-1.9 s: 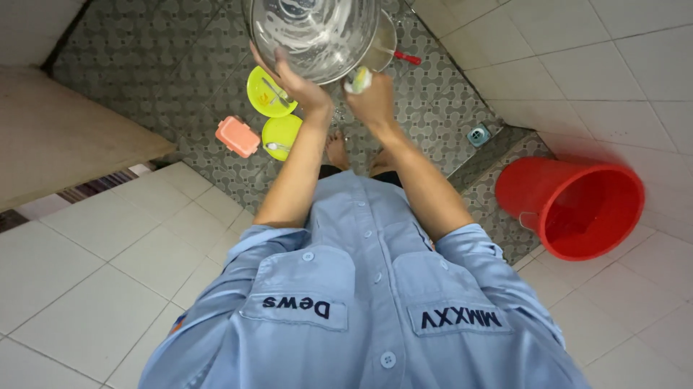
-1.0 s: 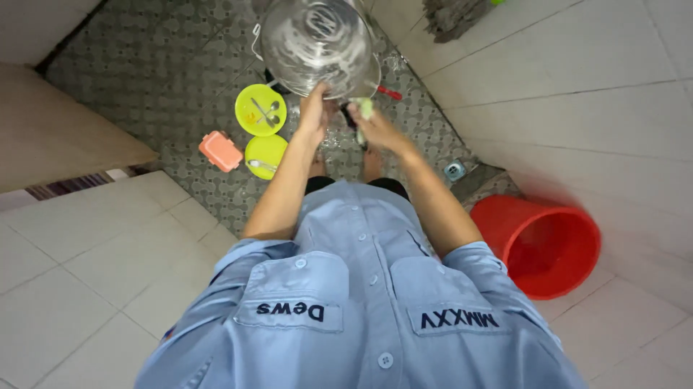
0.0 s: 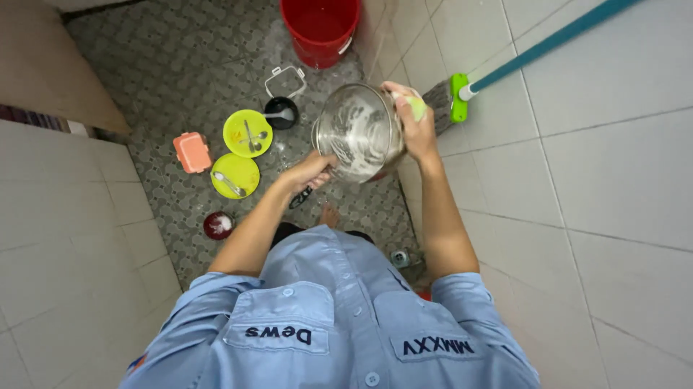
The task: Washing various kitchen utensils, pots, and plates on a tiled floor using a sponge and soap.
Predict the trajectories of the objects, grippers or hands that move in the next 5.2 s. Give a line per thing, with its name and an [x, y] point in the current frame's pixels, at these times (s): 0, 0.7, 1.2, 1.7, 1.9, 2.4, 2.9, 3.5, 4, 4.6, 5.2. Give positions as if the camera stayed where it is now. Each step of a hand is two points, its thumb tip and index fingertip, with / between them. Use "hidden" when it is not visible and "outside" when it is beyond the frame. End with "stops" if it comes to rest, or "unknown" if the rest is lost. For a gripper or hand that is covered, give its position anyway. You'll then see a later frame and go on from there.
steel saucepan with black handle: [360, 132] [392, 150] [364, 122] [397, 121] [357, 91] [387, 178] [376, 119] [397, 137] [392, 139] [365, 139] [380, 134]
yellow-green sponge: [415, 107] [419, 110] [423, 112] [408, 133] [403, 141] [400, 110] [413, 155] [433, 146] [458, 136] [432, 126] [410, 165]
left hand: [337, 162]/[326, 167] [355, 170]/[351, 171] [343, 150]/[349, 155] [356, 146]/[354, 153] [338, 131]/[339, 134] [348, 176]/[337, 186] [347, 148]/[335, 132] [368, 152]/[366, 153] [363, 165]/[359, 166] [353, 162]/[359, 156] [357, 158]/[355, 171]
right hand: [398, 103]/[387, 90] [381, 121]/[364, 106] [414, 99]/[416, 75] [424, 104]/[400, 92] [422, 126]/[413, 99] [394, 118]/[365, 121] [429, 138]/[412, 130] [444, 130]/[423, 114] [452, 125]/[446, 108] [425, 131]/[404, 120] [402, 153]/[423, 116]

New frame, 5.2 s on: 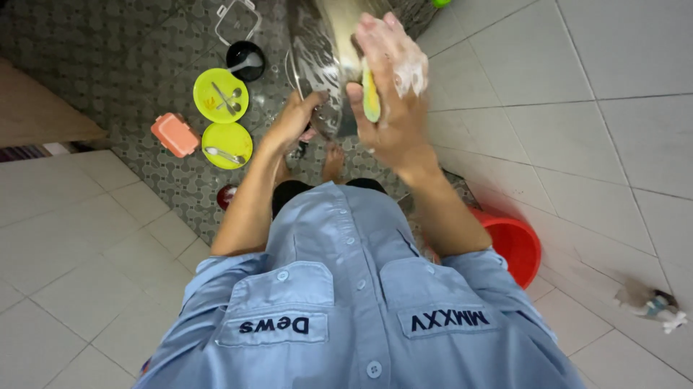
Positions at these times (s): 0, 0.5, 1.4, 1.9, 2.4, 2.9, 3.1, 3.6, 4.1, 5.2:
steel saucepan with black handle: [336, 59] [326, 90] [366, 121] [325, 68] [327, 110] [341, 90] [340, 98] [291, 5] [314, 54] [348, 41]
yellow-green sponge: [371, 95] [395, 64] [399, 64] [401, 64] [392, 40] [355, 61] [379, 13] [368, 42] [356, 24] outside
left hand: [323, 95]/[325, 111] [318, 109]/[320, 90] [336, 120]/[338, 122] [319, 97]/[330, 94] [319, 106]/[331, 99] [327, 97]/[326, 67] [321, 97]/[327, 68] [296, 53]/[317, 51] [322, 78]/[325, 66] [322, 61]/[328, 47]
right hand: [358, 82]/[374, 22] [383, 73]/[355, 64] [357, 90]/[352, 68] [401, 59]/[390, 3] [357, 51]/[325, 39] [329, 52]/[313, 16] [343, 35]/[311, 14] [339, 55]/outside [302, 15]/outside outside

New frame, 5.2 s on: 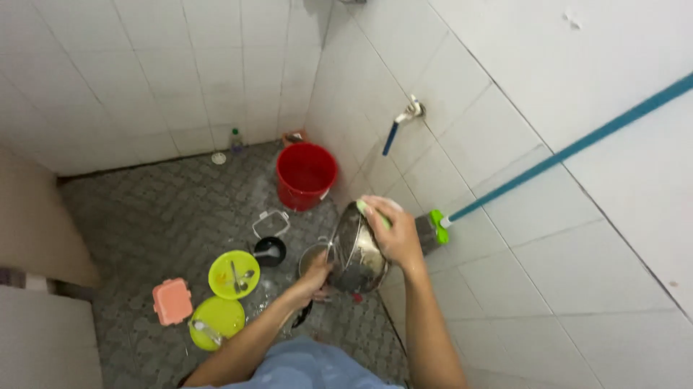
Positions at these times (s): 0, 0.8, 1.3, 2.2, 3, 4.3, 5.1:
steel saucepan with black handle: [357, 251] [367, 251] [346, 222] [356, 260] [358, 257] [354, 247] [349, 261]
yellow-green sponge: [375, 214] [375, 206] [372, 238] [382, 214] [380, 219] [387, 226] [367, 243]
left hand: [333, 261]/[339, 255] [339, 265]/[347, 254] [324, 248]/[329, 241] [340, 283]/[340, 286] [334, 268]/[337, 264] [330, 262]/[336, 260] [334, 266]/[339, 263]
right hand: [369, 209]/[367, 199] [380, 209]/[368, 204] [370, 240]/[377, 216] [391, 221]/[378, 208] [380, 221]/[372, 209] [382, 235]/[376, 220] [360, 241]/[364, 222]

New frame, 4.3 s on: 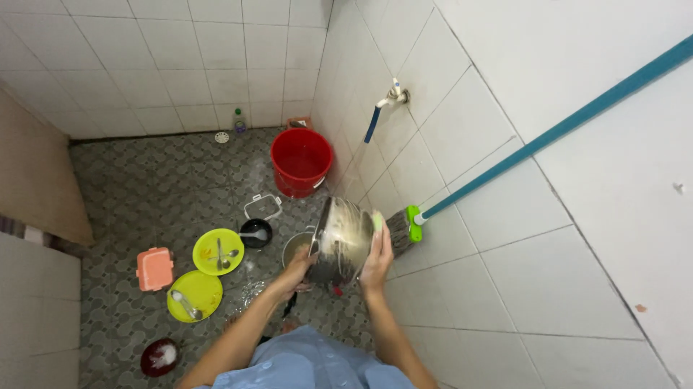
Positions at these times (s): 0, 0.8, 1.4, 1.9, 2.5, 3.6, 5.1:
steel saucepan with black handle: [342, 241] [336, 255] [328, 256] [331, 261] [333, 258] [352, 245] [332, 259]
yellow-green sponge: [378, 223] [357, 239] [368, 253] [364, 227] [366, 231] [371, 199] [341, 255]
left hand: [315, 254]/[322, 252] [320, 258]/[325, 255] [307, 265]/[311, 258] [300, 256]/[307, 249] [305, 258]/[308, 253] [320, 240]/[326, 237] [303, 287]/[283, 289]
right hand: [372, 231]/[367, 215] [350, 236]/[356, 217] [357, 253]/[365, 237] [367, 237]/[358, 230] [364, 226]/[360, 212] [379, 212]/[355, 200] [328, 272]/[339, 252]

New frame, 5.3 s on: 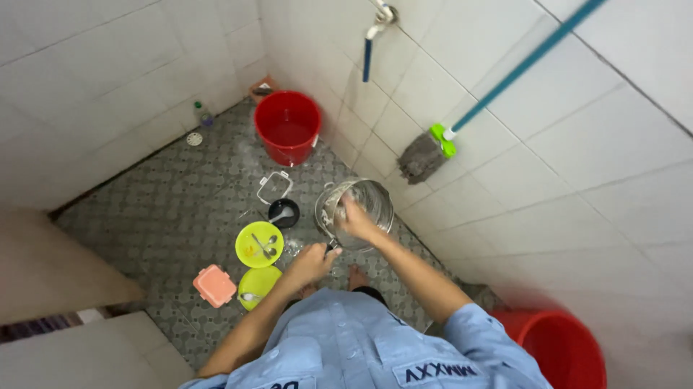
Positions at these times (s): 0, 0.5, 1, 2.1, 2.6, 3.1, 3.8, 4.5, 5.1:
steel saucepan with black handle: [360, 212] [357, 221] [350, 216] [321, 155] [331, 199] [357, 198] [349, 194] [327, 178] [331, 182]
yellow-green sponge: [349, 201] [353, 214] [339, 233] hidden [334, 223] [330, 214] [334, 198] hidden hidden
left hand: [339, 249]/[325, 257] [336, 256]/[318, 264] [330, 254]/[317, 264] [322, 270]/[307, 278] [323, 250]/[310, 268] [337, 245]/[319, 259] [336, 238]/[324, 247] [322, 227]/[313, 238] [328, 230]/[319, 245]
right hand: [336, 223]/[332, 207] [358, 220]/[357, 208] [349, 234]/[348, 224] [305, 270]/[305, 264] [338, 221]/[336, 209] [341, 216]/[340, 204] [329, 198]/[328, 175] [315, 204]/[313, 202] [319, 185]/[319, 167]

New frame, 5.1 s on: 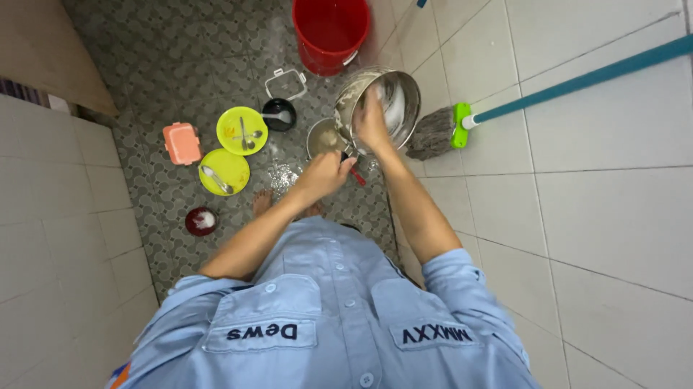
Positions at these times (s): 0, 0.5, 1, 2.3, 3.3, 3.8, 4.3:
steel saucepan with black handle: [378, 111] [371, 114] [374, 107] [376, 124] [390, 138] [390, 135] [373, 115]
yellow-green sponge: hidden [374, 102] [358, 125] hidden [372, 125] [371, 133] [370, 141]
left hand: [354, 159]/[338, 168] [349, 160]/[332, 168] [352, 164]/[337, 172] [355, 171]/[340, 177] [362, 179]/[348, 186] [362, 180]/[346, 182] [342, 160]/[327, 162]
right hand: [358, 107]/[366, 87] [369, 109]/[374, 101] [370, 125]/[370, 111] [359, 126]/[358, 113] [366, 130]/[366, 119] [372, 142]/[366, 133] [369, 156]/[362, 149]

